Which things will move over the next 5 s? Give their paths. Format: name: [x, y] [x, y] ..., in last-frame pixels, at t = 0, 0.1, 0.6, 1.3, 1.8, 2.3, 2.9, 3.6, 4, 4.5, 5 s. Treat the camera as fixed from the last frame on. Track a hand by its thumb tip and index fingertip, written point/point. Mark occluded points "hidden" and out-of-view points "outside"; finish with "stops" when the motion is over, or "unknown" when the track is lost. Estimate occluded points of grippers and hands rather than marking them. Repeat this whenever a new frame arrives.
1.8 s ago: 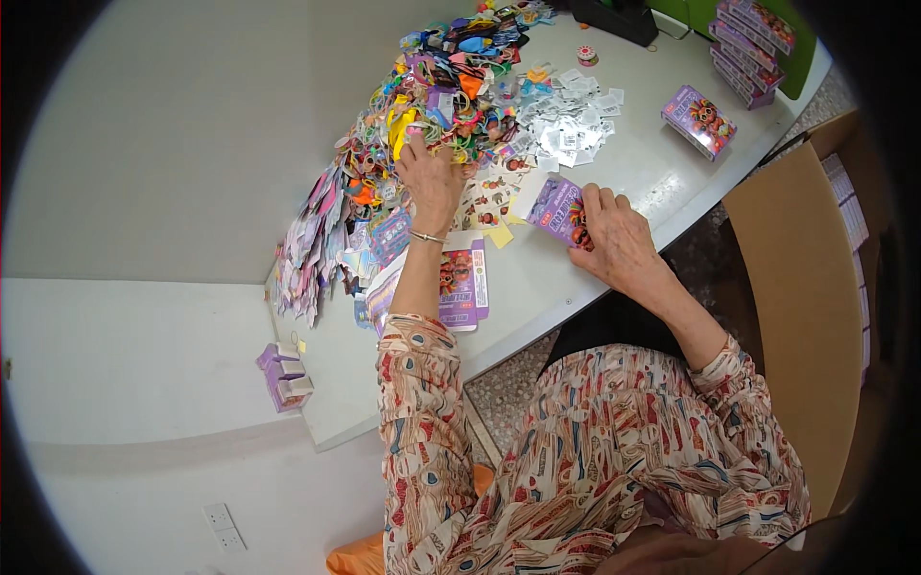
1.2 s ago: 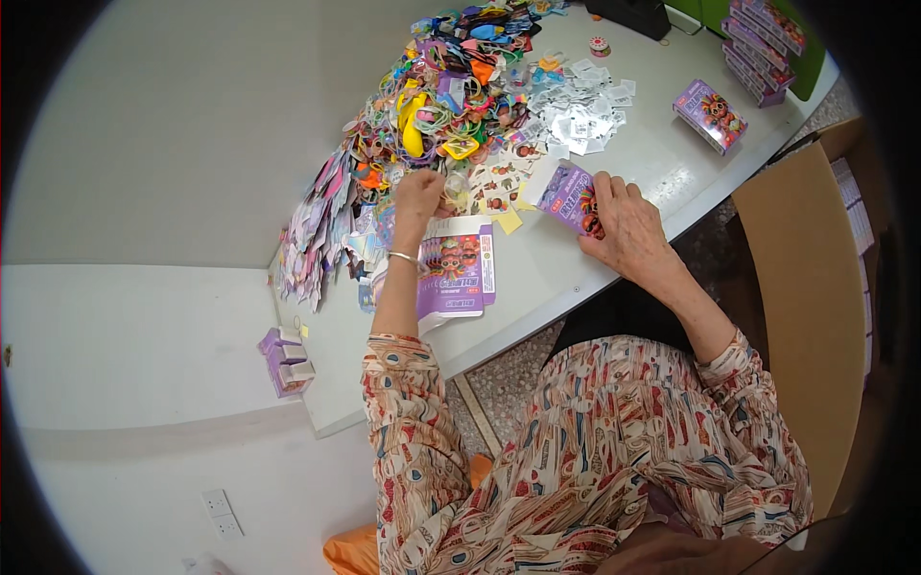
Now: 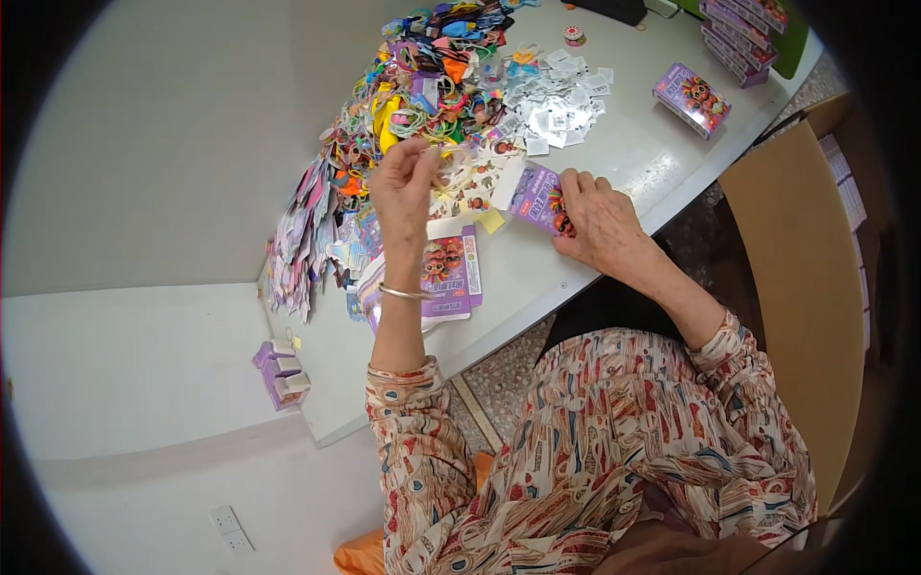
purple doll-print box: [544, 200] [540, 200] [551, 192] [552, 195] [550, 204] [558, 212] [559, 219] [562, 203] [571, 208] stops
small clear plastic toy: [452, 162] [482, 170] hidden hidden hidden hidden hidden hidden hidden hidden hidden
left hand: [436, 150]/[434, 145] [466, 155]/[464, 148] [514, 175]/[505, 154] [537, 205]/[526, 178] [539, 212]/[527, 189] [532, 198]/[526, 195] [527, 206]/[525, 199] [530, 219]/[510, 187] [547, 215]/[540, 193] [552, 205]/[546, 186] [546, 190]/[546, 179]
right hand: [570, 234]/[575, 187] [564, 238]/[571, 191] [566, 234]/[578, 185] [551, 230]/[560, 143] [554, 238]/[560, 158] [555, 250]/[561, 175] [554, 250]/[557, 181] [558, 234]/[566, 158] [574, 234]/[564, 161] [574, 239]/[571, 159] [568, 240]/[568, 156]

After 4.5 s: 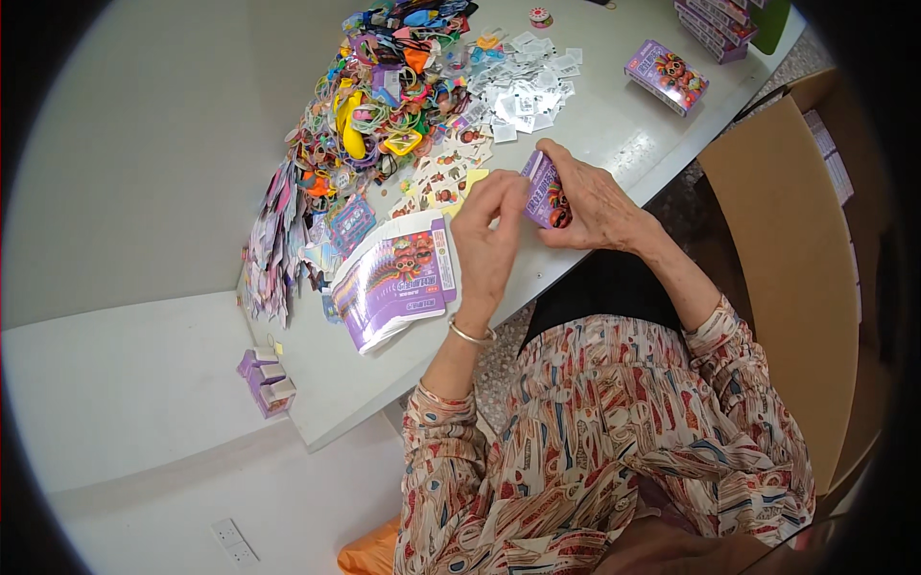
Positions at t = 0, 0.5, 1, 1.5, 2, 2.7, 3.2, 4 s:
purple doll-print box: [545, 191] [545, 191] [547, 191] [546, 194] [564, 162] [627, 93] [628, 105] [628, 105]
purple doll-print box: [403, 273] [403, 273] [403, 273] [403, 273] [403, 273] [403, 273] [407, 270] [491, 211]
left hand: [525, 193]/[518, 173] [518, 177]/[518, 166] [533, 201]/[527, 167] [533, 196]/[526, 170] [515, 198]/[499, 178] [425, 258]/[400, 234] [441, 293]/[414, 230] [473, 211]/[454, 196]
right hand: [550, 226]/[543, 143] [544, 228]/[540, 141] [539, 222]/[535, 144] [537, 217]/[534, 158] [555, 187]/[562, 120] [613, 111]/[621, 55] [508, 264]/[490, 217] [485, 255]/[507, 186]

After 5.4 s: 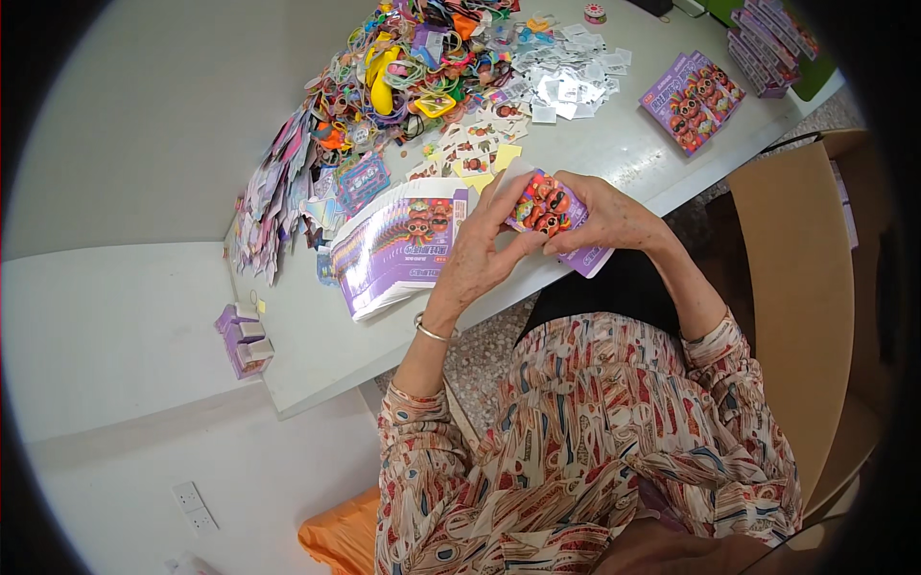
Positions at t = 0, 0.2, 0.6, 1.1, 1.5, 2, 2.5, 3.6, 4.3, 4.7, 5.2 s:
purple doll-print box: [555, 216] [557, 213] [558, 222] [561, 229] [573, 229] [574, 163] [576, 155] [553, 159] [571, 158] [565, 149] [565, 148]
blue patterned card: [361, 181] [361, 181] [361, 181] [361, 181] [361, 181] [361, 181] [361, 181] [454, 134] [521, 138] [518, 128] [540, 128]
left hand: [545, 243]/[526, 172] [548, 234]/[526, 168] [516, 195]/[520, 185] [518, 210]/[522, 190] [532, 222]/[526, 192] [541, 189]/[544, 180] [439, 173]/[422, 159] [447, 165]/[434, 111] [434, 116]/[427, 105] [420, 119]/[414, 114] [516, 145]/[513, 128]
right hand: [552, 252]/[541, 204] [550, 249]/[541, 202] [554, 258]/[547, 212] [558, 266]/[548, 219] [566, 252]/[557, 203] [571, 215]/[581, 133] [588, 195]/[593, 122] [572, 199]/[570, 130] [585, 200]/[589, 137] [580, 191]/[588, 132] [574, 191]/[586, 122]

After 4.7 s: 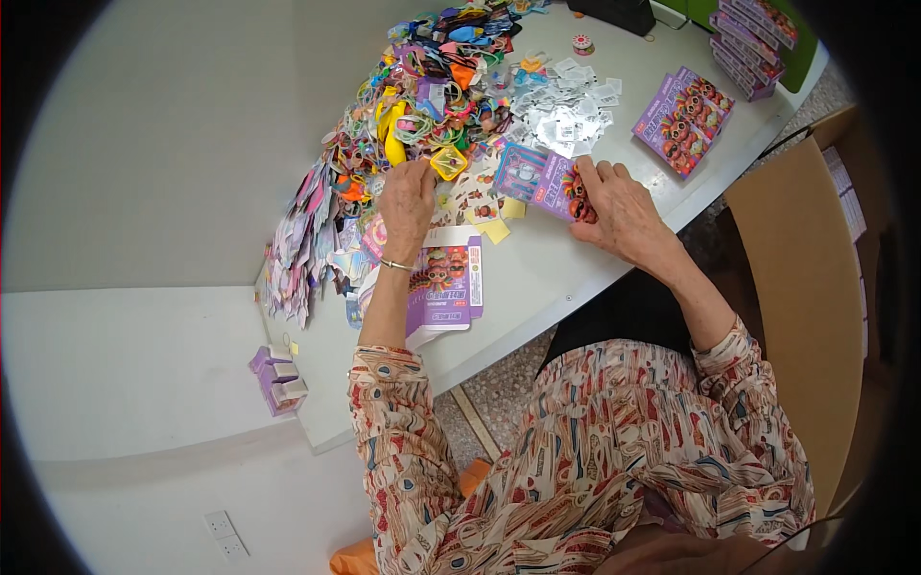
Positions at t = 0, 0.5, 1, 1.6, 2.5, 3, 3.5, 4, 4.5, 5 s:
purple doll-print box: [566, 188] [565, 188] [598, 174] [637, 167] [643, 177] [627, 187] [630, 187] [605, 197] [594, 196] [577, 203]
blue patterned card: [521, 172] [540, 171] hidden hidden hidden hidden hidden hidden hidden hidden
yellow square toy: [449, 162] [449, 162] [449, 162] [449, 162] [449, 162] [449, 162] [449, 162] [449, 162] [445, 158] [501, 169]
left hand: [431, 170]/[425, 165] [519, 191]/[515, 175] [523, 212]/[512, 207] [511, 199]/[504, 198] [526, 149]/[520, 150] [536, 142]/[532, 136] [526, 149]/[514, 155] [573, 178]/[564, 174] [444, 158]/[426, 153] [492, 172]/[487, 165]
right hand: [584, 227]/[586, 168] [578, 228]/[582, 160] [606, 215]/[620, 151] [637, 207]/[661, 145] [644, 220]/[670, 154] [636, 226]/[650, 171] [635, 227]/[652, 167] [616, 234]/[624, 178] [609, 235]/[616, 179] [593, 241]/[601, 189]

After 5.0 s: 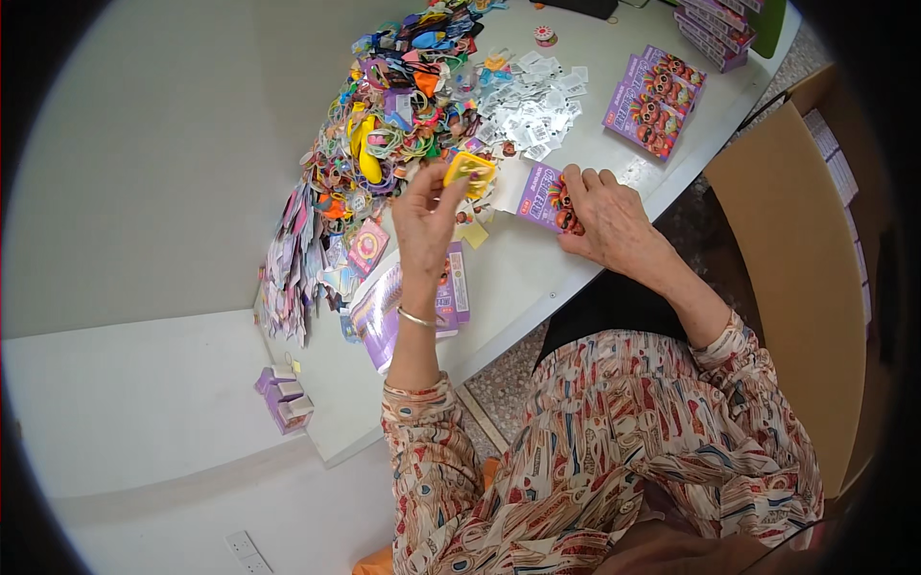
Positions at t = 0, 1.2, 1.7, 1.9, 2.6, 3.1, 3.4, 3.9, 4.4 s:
purple doll-print box: [551, 200] [552, 208] [549, 211] [551, 207] [547, 212] [552, 211] [613, 146] [613, 167] [613, 167]
purple doll-print box: [436, 295] [436, 295] [436, 295] [436, 295] [436, 295] [436, 295] [436, 295] [452, 279] [505, 230]
left hand: [463, 178]/[458, 171] [534, 209]/[517, 186] [541, 217]/[529, 184] [542, 219]/[534, 190] [523, 211]/[520, 190] [539, 221]/[523, 185] [458, 276]/[427, 240] [438, 242]/[427, 245] [481, 237]/[468, 218]
right hand: [574, 235]/[576, 182] [558, 235]/[552, 159] [549, 234]/[542, 164] [550, 235]/[547, 160] [546, 240]/[545, 162] [552, 220]/[544, 160] [602, 162]/[604, 100] [481, 304]/[490, 223] [508, 262]/[525, 199]

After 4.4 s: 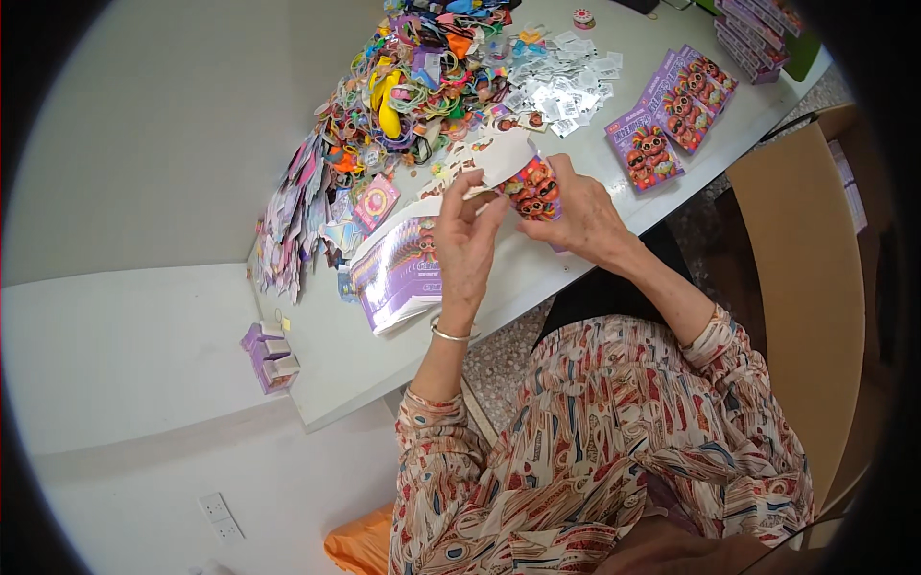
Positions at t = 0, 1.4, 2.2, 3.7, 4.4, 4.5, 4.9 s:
purple doll-print box: [534, 191] [574, 227] [578, 238] [562, 190] [552, 186] stops
pink card with ring design: [376, 201] [376, 201] [376, 201] [381, 192] [486, 142] [518, 149] [550, 173]
left hand: [502, 199]/[490, 179] [546, 230]/[529, 189] [535, 231]/[538, 206] [388, 205]/[370, 183] [462, 151]/[424, 126] [485, 161]/[455, 141] [512, 187]/[518, 176]
right hand: [525, 230]/[549, 169] [557, 247]/[552, 216] [560, 259]/[554, 223] [570, 232]/[577, 159] [546, 223]/[572, 160] stops

